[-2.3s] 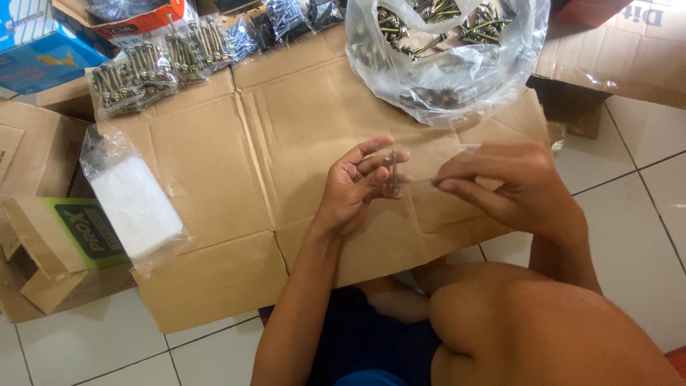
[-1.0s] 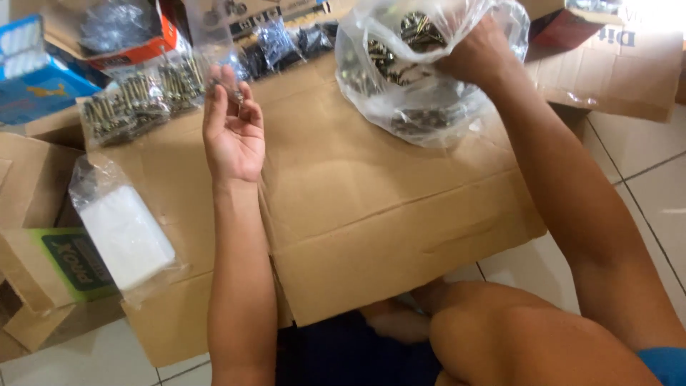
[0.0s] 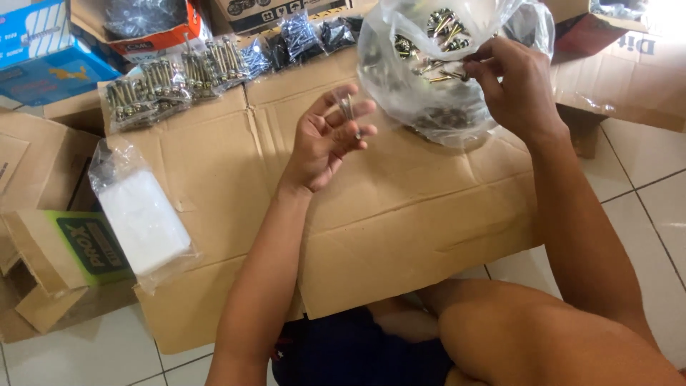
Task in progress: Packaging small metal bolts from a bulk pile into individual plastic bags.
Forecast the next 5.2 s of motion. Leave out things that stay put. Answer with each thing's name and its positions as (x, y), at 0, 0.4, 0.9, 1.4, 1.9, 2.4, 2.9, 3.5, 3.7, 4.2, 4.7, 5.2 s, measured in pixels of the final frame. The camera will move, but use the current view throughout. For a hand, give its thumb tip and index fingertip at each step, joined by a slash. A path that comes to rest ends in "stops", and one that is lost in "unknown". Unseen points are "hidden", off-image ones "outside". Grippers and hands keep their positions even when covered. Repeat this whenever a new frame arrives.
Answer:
small clear plastic bag with bolts: (352, 112) (379, 123) (387, 130) (399, 136) (404, 142) (406, 143) (406, 147) (397, 145) (390, 139) (391, 126) (393, 130) (266, 77)
brass-colored metal bolt: (463, 60) (487, 81) (499, 109) (457, 125) (399, 131) (392, 130) (389, 146) hidden hidden hidden hidden hidden
left hand: (355, 127)/(355, 90) (381, 144)/(380, 103) (379, 135)/(381, 103) (387, 141)/(391, 113) (387, 142)/(393, 115) (385, 140)/(393, 121) (384, 140)/(392, 121) (391, 161)/(391, 119) (388, 148)/(385, 132) (371, 122)/(375, 109) (376, 128)/(379, 101) (258, 91)/(250, 65)
right hand: (468, 65)/(477, 65) (480, 87)/(489, 82) (506, 105)/(513, 91) (464, 119)/(477, 115) (448, 160)/(414, 134) (426, 169)/(397, 132) (418, 166)/(394, 155) (407, 164)/(400, 161) (419, 147)/(414, 145) (426, 129)/(419, 129) (434, 124)/(428, 123) (492, 61)/(480, 57)

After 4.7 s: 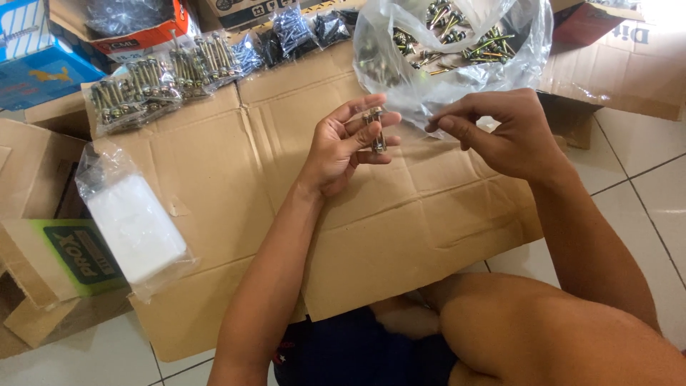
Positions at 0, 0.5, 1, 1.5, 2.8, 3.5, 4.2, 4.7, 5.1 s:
small clear plastic bag with bolts: (397, 125) (263, 73) (222, 69) (349, 106) (393, 131) (411, 140) stops
brass-colored metal bolt: hidden hidden hidden (489, 92) (504, 117) (459, 154) (407, 136) (398, 151) (396, 153)
left hand: (378, 124)/(380, 96) (254, 88)/(245, 61) (217, 87)/(203, 62) (354, 122)/(348, 81) (375, 144)/(386, 107) (397, 147)/(400, 114) (393, 140)/(398, 113) stops
right hand: (440, 119)/(433, 118) (494, 53)/(482, 49) (483, 46)/(507, 60) (496, 91)/(503, 86) (501, 121)/(497, 111) (465, 155)/(471, 141) (442, 175)/(412, 131) (440, 160)/(422, 147) (419, 174)/(404, 164)

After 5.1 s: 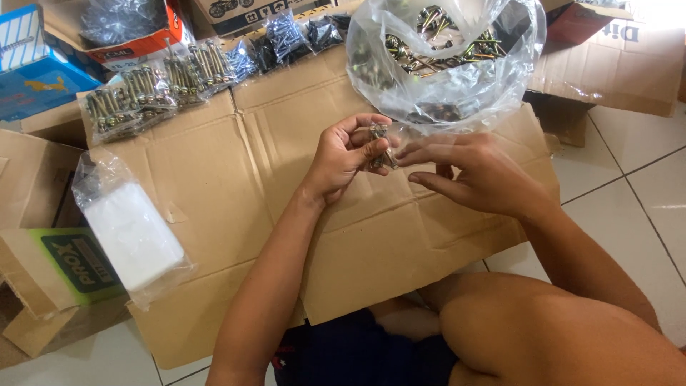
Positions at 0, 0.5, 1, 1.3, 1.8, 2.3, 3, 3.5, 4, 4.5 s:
small clear plastic bag with bolts: (402, 148) (401, 146) (398, 145) (401, 144) (400, 147) (395, 148) (396, 149) (392, 137) (391, 135) (307, 91)
brass-colored metal bolt: (389, 157) (397, 141) (389, 145) (393, 145) (398, 150) (400, 151) (387, 154) (380, 137) (378, 135) hidden
left hand: (387, 140)/(387, 120) (388, 142)/(388, 120) (384, 141)/(384, 118) (382, 141)/(389, 121) (385, 150)/(394, 125) (387, 150)/(388, 130) (388, 150)/(392, 122) (372, 125)/(386, 115) (366, 123)/(382, 109) (295, 97)/(299, 71)
right hand: (411, 178)/(396, 168) (403, 168)/(403, 162) (402, 158)/(402, 154) (409, 157)/(406, 155) (418, 153)/(415, 160) (416, 157)/(413, 144) (413, 149)/(407, 159) (433, 128)/(426, 132) (430, 128)/(427, 130) (501, 56)/(493, 55)

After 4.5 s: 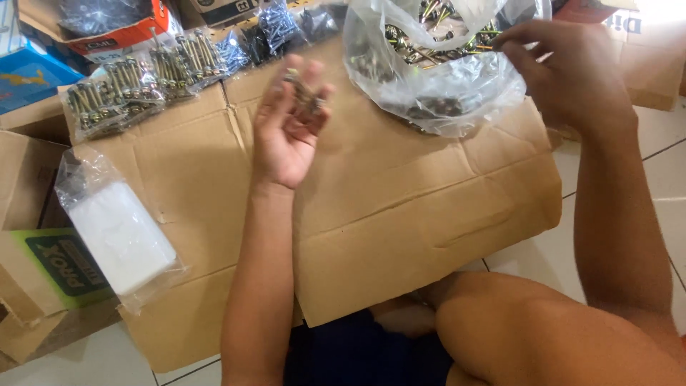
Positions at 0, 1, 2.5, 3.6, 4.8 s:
small clear plastic bag with bolts: (302, 84) (327, 100) (371, 123) (377, 130) (381, 131)
brass-colored metal bolt: hidden (492, 82) (444, 98) (388, 136) (379, 128)
left hand: (289, 90)/(294, 63) (312, 101)/(319, 65) (369, 133)/(368, 95) (369, 129)/(372, 103) (373, 126)/(373, 108)
right hand: (506, 47)/(497, 45) (485, 87)/(489, 90) (465, 77)/(461, 84) (408, 153)/(385, 133) (393, 141)/(378, 127)

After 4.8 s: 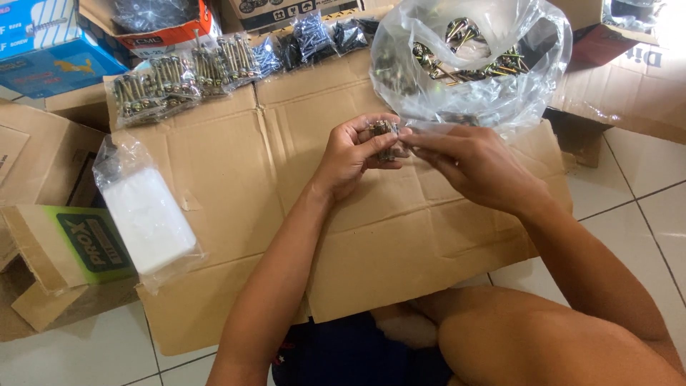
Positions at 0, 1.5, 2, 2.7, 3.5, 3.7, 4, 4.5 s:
left hand: (395, 135)/(396, 119) (394, 139)/(399, 113) (396, 142)/(403, 125) (394, 134)/(404, 122) (400, 138)/(395, 125) (400, 136)/(400, 111) (402, 148)/(402, 117) (398, 157)/(406, 127)
right hand: (414, 150)/(401, 136) (423, 153)/(414, 152) (413, 165)/(410, 166) (434, 153)/(431, 155) (438, 162)/(436, 162) (441, 157)/(438, 158) (444, 155)/(442, 154) (450, 158)/(450, 153)

